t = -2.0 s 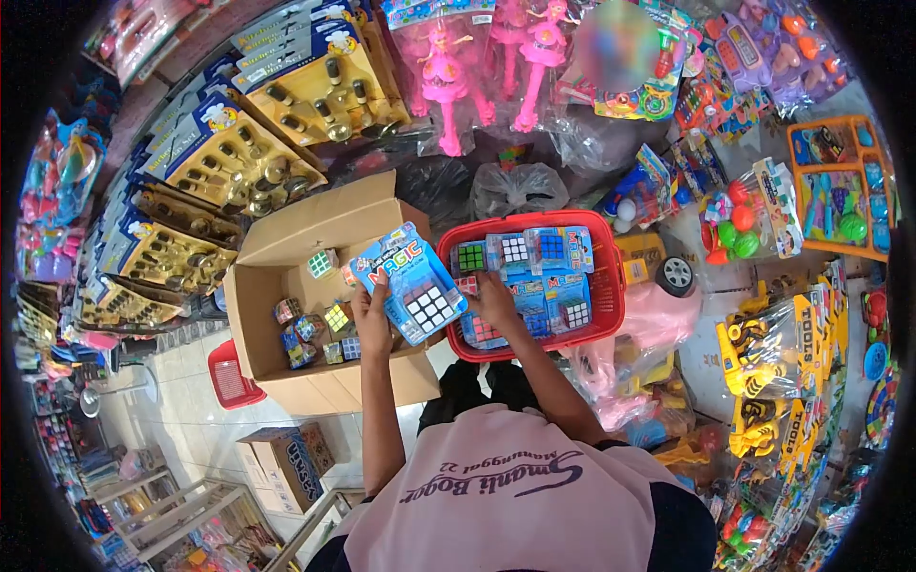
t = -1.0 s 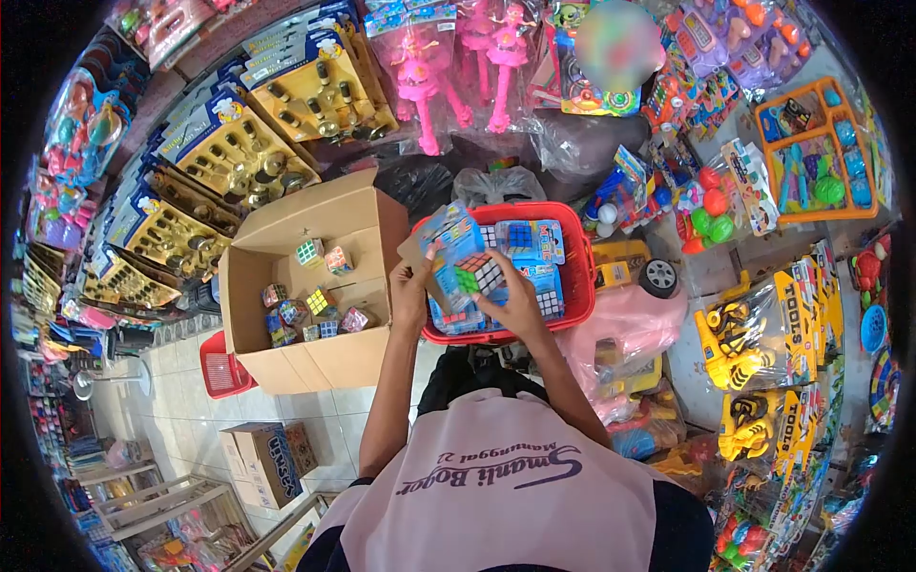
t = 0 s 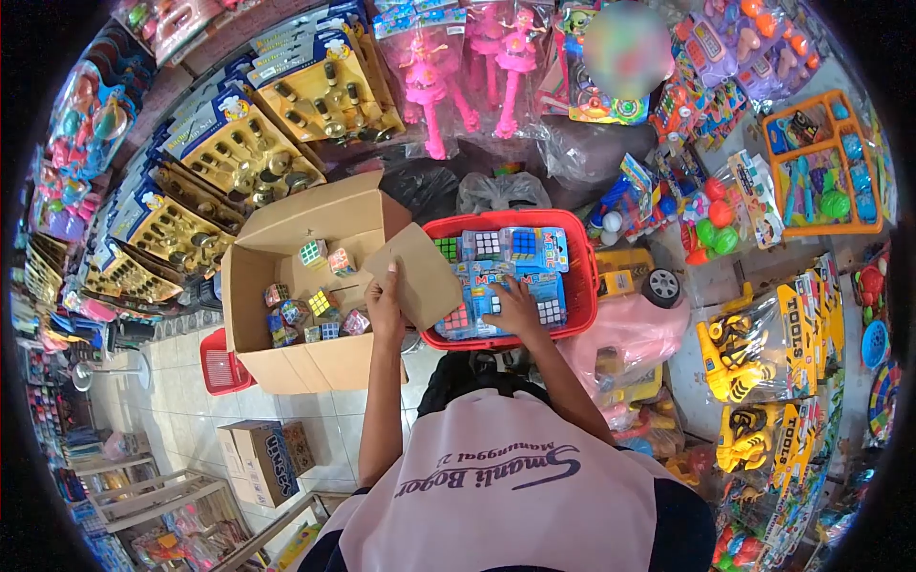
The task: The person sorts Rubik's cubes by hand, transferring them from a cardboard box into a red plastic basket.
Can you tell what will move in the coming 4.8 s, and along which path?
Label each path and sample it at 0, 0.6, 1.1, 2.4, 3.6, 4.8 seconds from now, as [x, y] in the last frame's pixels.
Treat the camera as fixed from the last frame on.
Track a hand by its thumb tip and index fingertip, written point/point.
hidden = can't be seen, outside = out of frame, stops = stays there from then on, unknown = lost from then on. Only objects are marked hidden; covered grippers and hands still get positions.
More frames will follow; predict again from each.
blue-faced cube on blue card: [415, 275] [473, 270] [551, 264] [548, 295] stops
left hand: [391, 266]/[403, 265] [451, 253]/[460, 245] [503, 296]/[500, 268] [507, 330]/[512, 295] [386, 437]/[384, 435] [302, 318]/[302, 304]
right hand: [485, 322]/[492, 285] [513, 271]/[496, 269] [580, 274]/[564, 269] [539, 322]/[561, 290] [445, 401]/[452, 400] [343, 331]/[348, 315]

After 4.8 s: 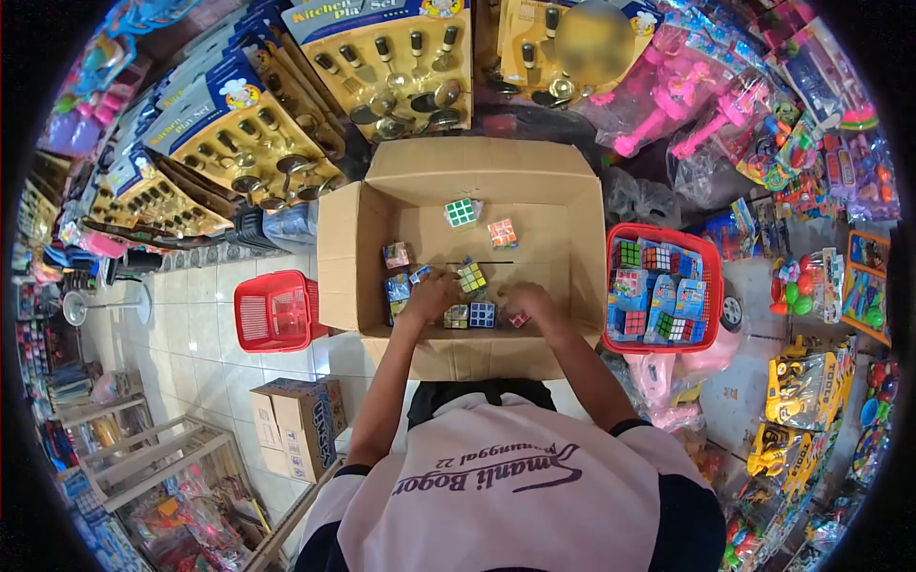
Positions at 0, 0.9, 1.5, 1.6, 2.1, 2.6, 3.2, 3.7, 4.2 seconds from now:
white cube with green face: [461, 213] [461, 213] [460, 217] [455, 219] [412, 224] [395, 220] [380, 220] [399, 239] [437, 264]
black cube with yellow face: [471, 277] [471, 277] [471, 277] [471, 277] [471, 277] [471, 277] [471, 277] [468, 279] [490, 258]
wrapped pink and yellow cube: [518, 316] [447, 258] [400, 240] [393, 235] [380, 232] [376, 239] [389, 234] [407, 254] [449, 278]
left hand: [460, 297]/[456, 278] [446, 279]/[437, 242] [407, 247]/[395, 235] [401, 241]/[388, 229] [385, 229]/[381, 221] [367, 224]/[381, 215] [356, 227]/[379, 218] [378, 244]/[392, 232] [412, 263]/[435, 251]
right hand: [506, 318]/[505, 298] [460, 247]/[474, 242] [450, 230]/[470, 211] [448, 234]/[471, 215] [405, 240]/[431, 207] [385, 244]/[399, 196] [405, 231]/[416, 188] [458, 290]/[467, 268] [504, 265]/[501, 243]

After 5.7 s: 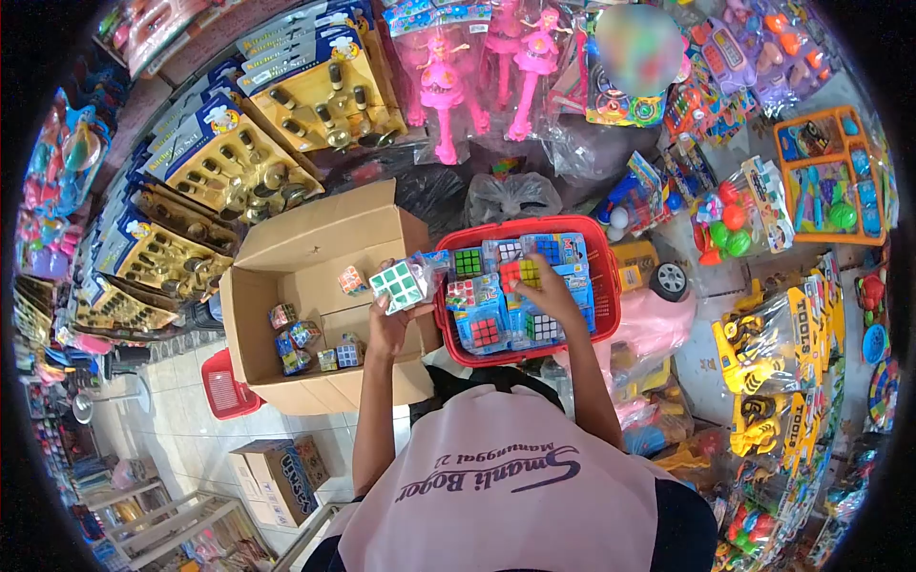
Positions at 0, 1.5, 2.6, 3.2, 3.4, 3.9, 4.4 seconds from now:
white cube with green face: [398, 286] [539, 272] hidden [525, 283] stops
black cube with yellow face: [518, 275] [486, 288] stops
wrapped pink and yellow cube: [418, 286] [450, 278] [508, 271] [568, 277] [556, 277] stops
left hand: [384, 296]/[396, 262] [458, 277]/[442, 260] [503, 280]/[492, 248] [533, 306]/[532, 273] [533, 319]/[530, 279] [532, 325]/[530, 276] [538, 324]/[544, 284]
right hand: [511, 285]/[523, 259] [538, 292]/[542, 257] [517, 296]/[525, 250] [557, 293]/[575, 259] [545, 293]/[567, 264] [556, 302]/[574, 274] [570, 314]/[575, 293]

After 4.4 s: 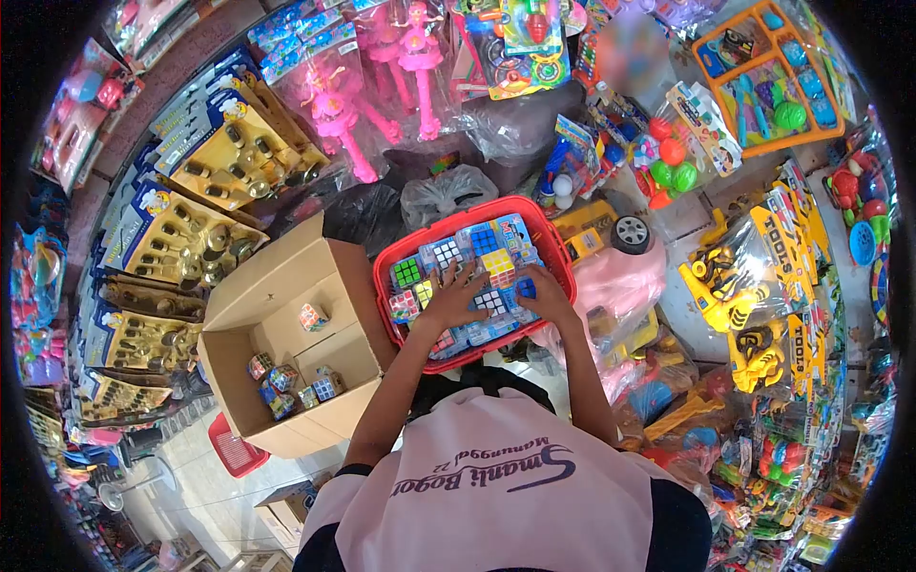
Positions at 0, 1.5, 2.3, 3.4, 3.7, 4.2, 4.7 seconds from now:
white cube with blue face: [325, 388] [325, 388] [328, 390] [264, 369] [238, 376] [221, 381] [205, 389]
wrapped cube with yellow, green and red faces: [308, 396] [308, 396] [311, 396] [249, 364] [223, 376] [203, 382] [190, 386]
left hand: [488, 316]/[485, 275] [347, 470]/[349, 467] [311, 406]/[308, 381] [247, 364]/[247, 356] [222, 373]/[222, 367] [213, 379]/[200, 371] [200, 385]/[187, 378]
right hand: [519, 297]/[519, 275] [370, 458]/[374, 450] [320, 398]/[316, 380] [260, 367]/[266, 348] [236, 372]/[243, 360] [230, 365]/[232, 363] [292, 390]/[282, 366]

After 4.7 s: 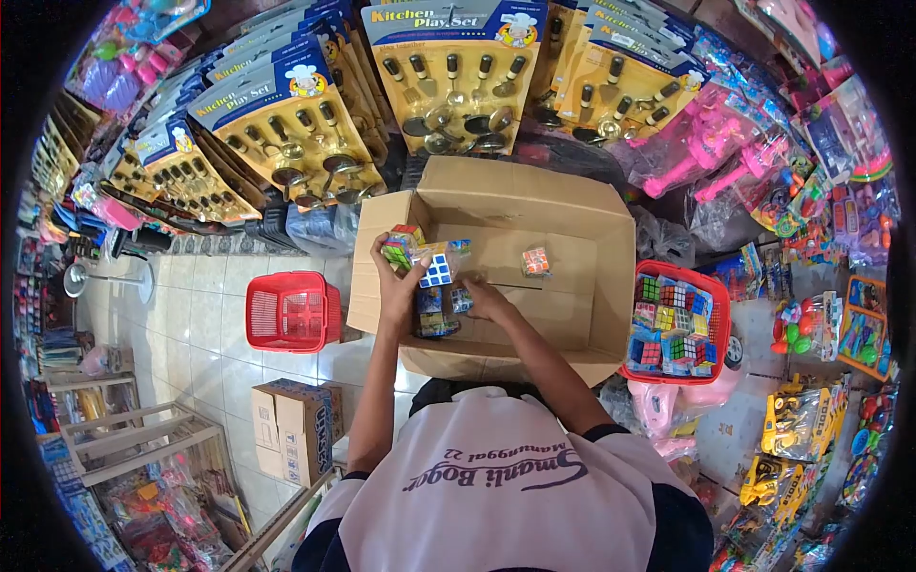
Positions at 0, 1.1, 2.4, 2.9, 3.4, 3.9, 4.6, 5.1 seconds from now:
white cube with blue face: [435, 267] [602, 328] [708, 333] [718, 346] [702, 331] [701, 328] [737, 333] [715, 340]
wrapped cube with yellow, green and red faces: [401, 247] [602, 287] [709, 304] [727, 316] [727, 326] [710, 318] stops
wrapped cube with blue label: [461, 299] [636, 324] [712, 298] stops
left hand: [427, 258]/[390, 233] [609, 319]/[602, 267] [715, 323]/[711, 288] [730, 338]/[730, 305] [714, 322]/[707, 294] [707, 323]/[705, 301] [726, 345]/[729, 319] [707, 367]/[712, 334]
right hand: [465, 315]/[465, 284] [648, 314]/[642, 305] [710, 303]/[719, 299] [734, 328]/[733, 308] [724, 337]/[735, 318] [712, 329]/[720, 320] [735, 346]/[746, 326] [719, 349]/[726, 333]

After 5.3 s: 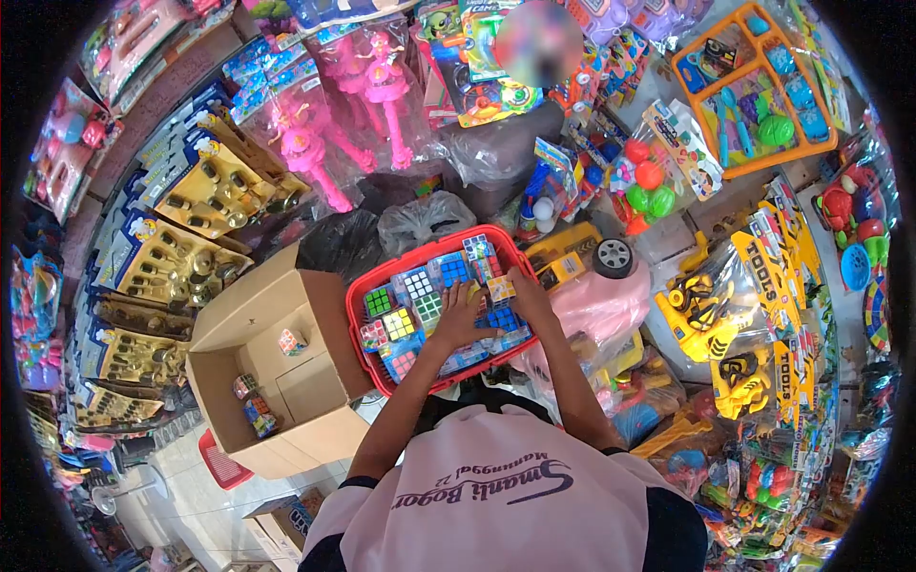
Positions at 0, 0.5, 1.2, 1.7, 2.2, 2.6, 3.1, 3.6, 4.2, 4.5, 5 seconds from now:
wrapped cube with blue label: [255, 409] [255, 409] [255, 409] [255, 409] [255, 409] [255, 409] [257, 405] [258, 403] [240, 407] [258, 417] [338, 408]
wrapped orange-faced cube with blue label: [263, 425] [263, 425] [263, 425] [263, 425] [263, 425] [263, 425] [263, 425] [271, 423] [272, 398] [284, 408] [372, 396]
left hand: [500, 335]/[487, 291] [498, 335]/[489, 289] [464, 429]/[466, 420] [404, 480]/[404, 475] [322, 496]/[328, 491] [231, 433]/[227, 424] [262, 411]/[252, 399] [258, 405]/[256, 396] [236, 412]/[240, 391] [262, 419]/[264, 393] [348, 406]/[342, 375]
right hand: [514, 293]/[511, 278] [504, 295]/[511, 281] [496, 392]/[496, 396] [430, 448]/[437, 444] [348, 488]/[352, 484] [244, 435]/[249, 432] [262, 425]/[254, 402] [256, 427]/[252, 402] [268, 390]/[272, 386] [281, 397]/[286, 394] [365, 407]/[372, 374]

